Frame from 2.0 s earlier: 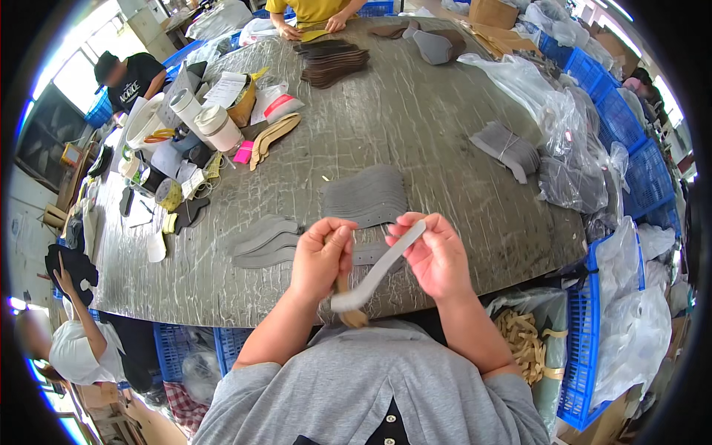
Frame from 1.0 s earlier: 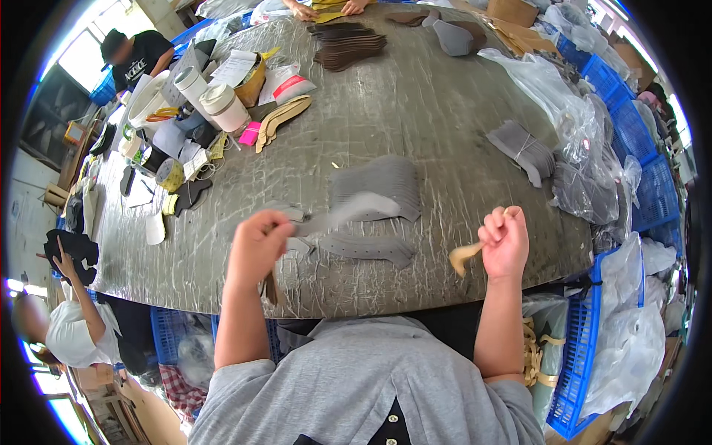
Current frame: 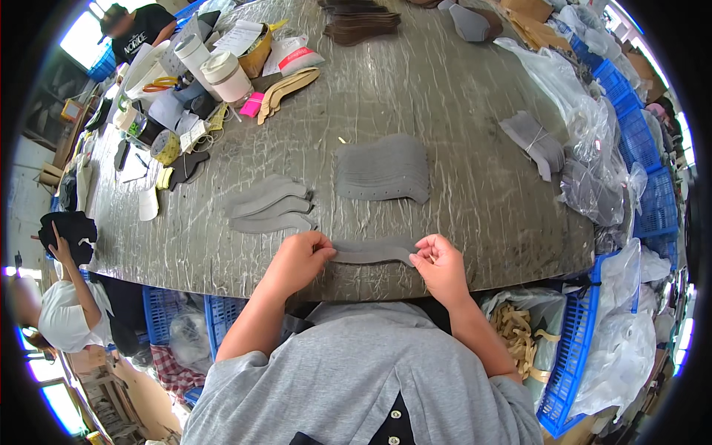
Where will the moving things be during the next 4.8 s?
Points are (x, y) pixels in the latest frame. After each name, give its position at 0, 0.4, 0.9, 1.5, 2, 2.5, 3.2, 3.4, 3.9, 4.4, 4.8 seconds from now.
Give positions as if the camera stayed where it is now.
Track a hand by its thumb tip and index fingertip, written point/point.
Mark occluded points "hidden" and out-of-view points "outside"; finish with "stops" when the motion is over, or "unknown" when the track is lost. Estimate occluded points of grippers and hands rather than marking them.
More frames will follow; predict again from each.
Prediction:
grey strip with tan backing: hidden hidden hidden hidden (236, 286) (299, 274) (262, 294) (262, 291) (221, 280) (231, 277) (199, 265)
left hand: (332, 252)/(327, 252) (335, 252)/(331, 252) (335, 250)/(329, 247) (335, 251)/(331, 250) (251, 223)/(233, 205) (407, 297)/(397, 214) (254, 225)/(249, 224) stops
right hand: (412, 257)/(417, 249) (413, 256)/(419, 249) (412, 261)/(406, 248) (406, 269)/(382, 258) (405, 253)/(401, 243) (385, 259)/(383, 258) (298, 241)/(280, 225) (303, 245)/(283, 228) (297, 247)/(279, 228) (293, 248)/(279, 226) (286, 258)/(275, 228)

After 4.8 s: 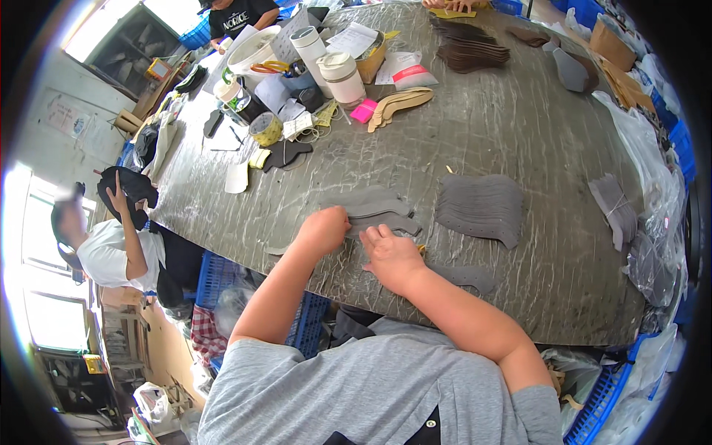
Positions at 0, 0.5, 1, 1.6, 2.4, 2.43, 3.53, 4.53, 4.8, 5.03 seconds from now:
grey strip with tan backing: (278, 250) (311, 270) (309, 269) (278, 247) (286, 231) (284, 228) (376, 284) (317, 242) (317, 248) hidden
tan backing paper: (421, 249) (424, 253) (424, 254) (427, 253) hidden hidden hidden hidden (547, 349) (516, 323)
grey curved strip: hidden hidden hidden hidden hidden hidden hidden (559, 375) (549, 362) (523, 344)
dark grey curved strip: hidden hidden hidden hidden hidden hidden (359, 187) (370, 183) (395, 194) (418, 269)
left hand: (346, 225)/(340, 224) (349, 226)/(343, 221) (350, 231)/(345, 231) (348, 230)/(342, 226) (358, 206)/(348, 188) (359, 203)/(347, 184) (475, 312)/(479, 250) (341, 192)/(336, 188) (352, 194)/(350, 190) (389, 228)/(389, 222)
right hand: (369, 267)/(366, 236) (368, 269)/(362, 240) (369, 269)/(365, 240) (370, 267)/(369, 235) (394, 258)/(393, 239) (401, 256)/(401, 240) (452, 283)/(454, 279) (590, 334)/(589, 337) (575, 317)/(577, 319) (529, 285)/(527, 268)

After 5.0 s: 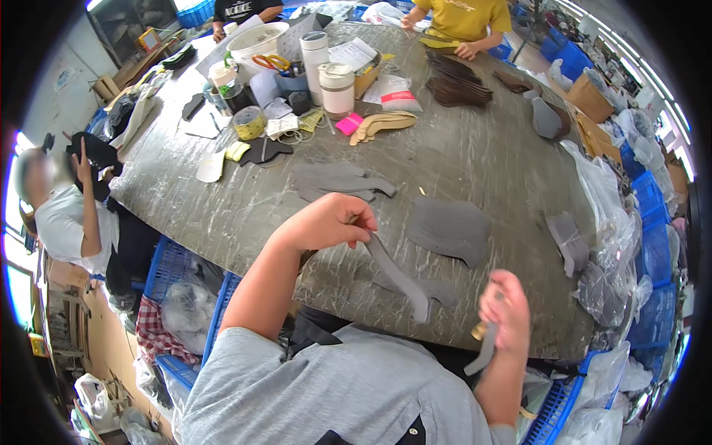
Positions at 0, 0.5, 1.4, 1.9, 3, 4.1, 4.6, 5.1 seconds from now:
grey strip with tan backing: hidden hidden (334, 279) hidden (286, 236) (368, 242) (368, 252) (362, 255)
tan backing paper: (479, 330) (431, 305) (438, 309) (433, 309) (436, 309) (432, 318) (436, 330) (429, 327)
grey curved strip: (487, 348) (438, 323) (448, 330) (444, 331) (441, 331) (449, 322) (443, 330) (443, 331)
dark grey curved strip: (397, 275) (407, 299) (416, 323) (409, 313) (349, 213) (333, 187) stops
left hand: (367, 236)/(367, 231) (415, 266)/(415, 254) (414, 293)/(410, 288) (410, 276)/(407, 272) (322, 184)/(316, 171) (425, 289)/(435, 284) (426, 300)/(435, 295) (424, 299)/(432, 297)
right hand: (493, 297)/(490, 282) (431, 264)/(430, 267) (425, 270)/(425, 276) (420, 266)/(418, 274) (429, 272)/(425, 258) (440, 285)/(436, 285) (437, 290)/(433, 294) (438, 284)/(432, 288)

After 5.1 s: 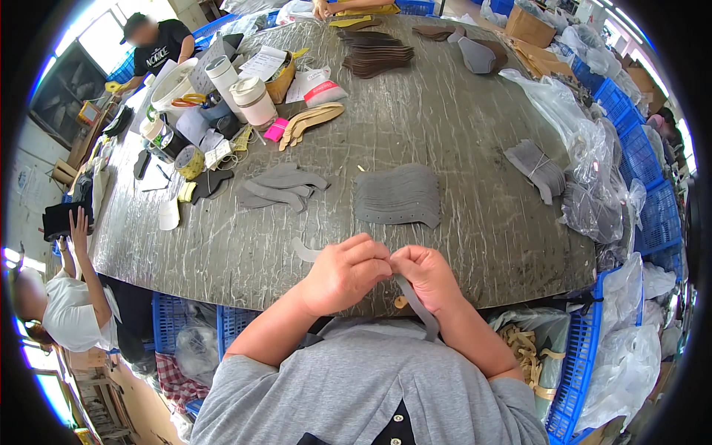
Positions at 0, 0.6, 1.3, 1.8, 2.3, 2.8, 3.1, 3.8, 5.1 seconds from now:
grey strip with tan backing: (305, 251) hidden hidden hidden hidden (272, 298) (282, 293) (313, 275) hidden
grey perforated shoe piece: (381, 263) (381, 263) (381, 263) (381, 263) (381, 263) (381, 263) (341, 237) (397, 224) (397, 224)
grey curved strip: (415, 303) (373, 270) (383, 266) (384, 268) (381, 266) (372, 270) hidden hidden hidden
left hand: (383, 276)/(387, 272) (324, 272)/(321, 272) (341, 267)/(339, 264) (343, 270)/(341, 268) (342, 268)/(340, 269) (343, 267)/(340, 265) (298, 242)/(295, 238) (420, 290)/(404, 217) (371, 251)/(369, 243)
right hand: (396, 256)/(391, 261) (520, 342)/(521, 347) (421, 267)/(428, 266) (421, 268)/(427, 265) (417, 268)/(414, 258) (410, 284)/(389, 267) (411, 266)/(411, 243) (386, 271)/(384, 262) (463, 236)/(463, 236)

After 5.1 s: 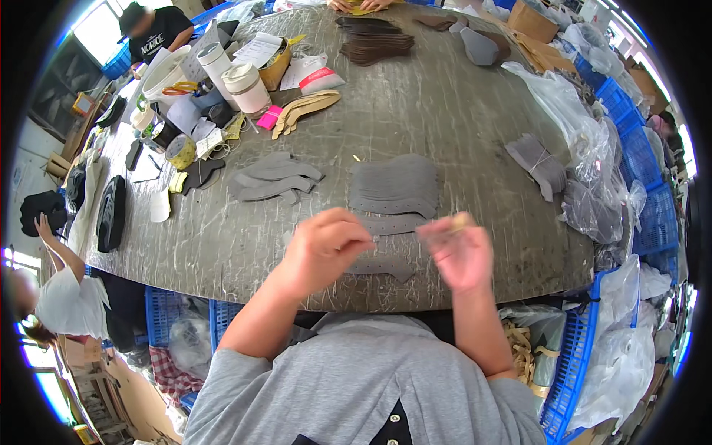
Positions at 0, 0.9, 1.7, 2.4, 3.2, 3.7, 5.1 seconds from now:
grey strip with tan backing: hidden hidden hidden (290, 276) (339, 310) hidden (289, 306)
grey curved strip: (428, 231) (366, 266) (362, 266) hidden hidden hidden hidden
grey curved strip: hidden hidden hidden hidden (371, 266) (395, 241) (362, 262)
tan backing paper: hidden hidden hidden hidden (395, 270) (424, 266) (402, 277)
left hand: (365, 246)/(363, 238) (328, 262)/(324, 259) (331, 260)/(324, 257) (393, 291)/(375, 220) (378, 240)/(384, 235) (338, 249)/(336, 246) (328, 256)/(323, 256)
right hand: (461, 231)/(461, 232) (402, 270)/(409, 267) (403, 278)/(388, 268) (366, 270)/(363, 266) (375, 270)/(378, 266) (450, 227)/(444, 234) (401, 272)/(395, 261)

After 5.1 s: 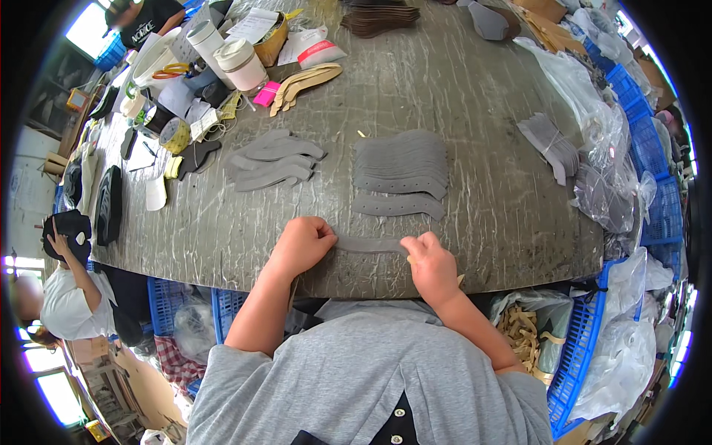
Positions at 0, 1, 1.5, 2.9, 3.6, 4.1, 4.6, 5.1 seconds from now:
grey strip with tan backing: (293, 291) (225, 240) (289, 244) hidden (302, 291) (305, 291) (276, 273) (248, 255)
grey perforated shoe piece: (398, 205) (387, 196) (396, 180) hidden hidden hidden hidden hidden
grey perforated shoe piece: (372, 236) (389, 207) (402, 186) stops
tan backing paper: (412, 260) (402, 228) (402, 299) (438, 267) (449, 291) (445, 291) (471, 281) (452, 290)
grey curved strip: hidden hidden hidden (403, 241) (388, 238) (389, 239) (385, 237) hidden
grey curved strip: hidden hidden hidden hidden hidden hidden (273, 178) (297, 184)
left hand: (333, 238)/(327, 238) (279, 183)/(276, 179) (394, 246)/(381, 197) (372, 236)/(371, 230) (342, 230)/(335, 234) (346, 230)/(337, 233) (349, 231)/(340, 230) (261, 193)/(250, 194)
right hand: (410, 255)/(405, 243) (399, 226)/(400, 200) (383, 262)/(383, 247) (456, 215)/(458, 217) (427, 242)/(435, 238) (428, 244)/(435, 239) (426, 250)/(419, 243) (440, 239)/(436, 229)

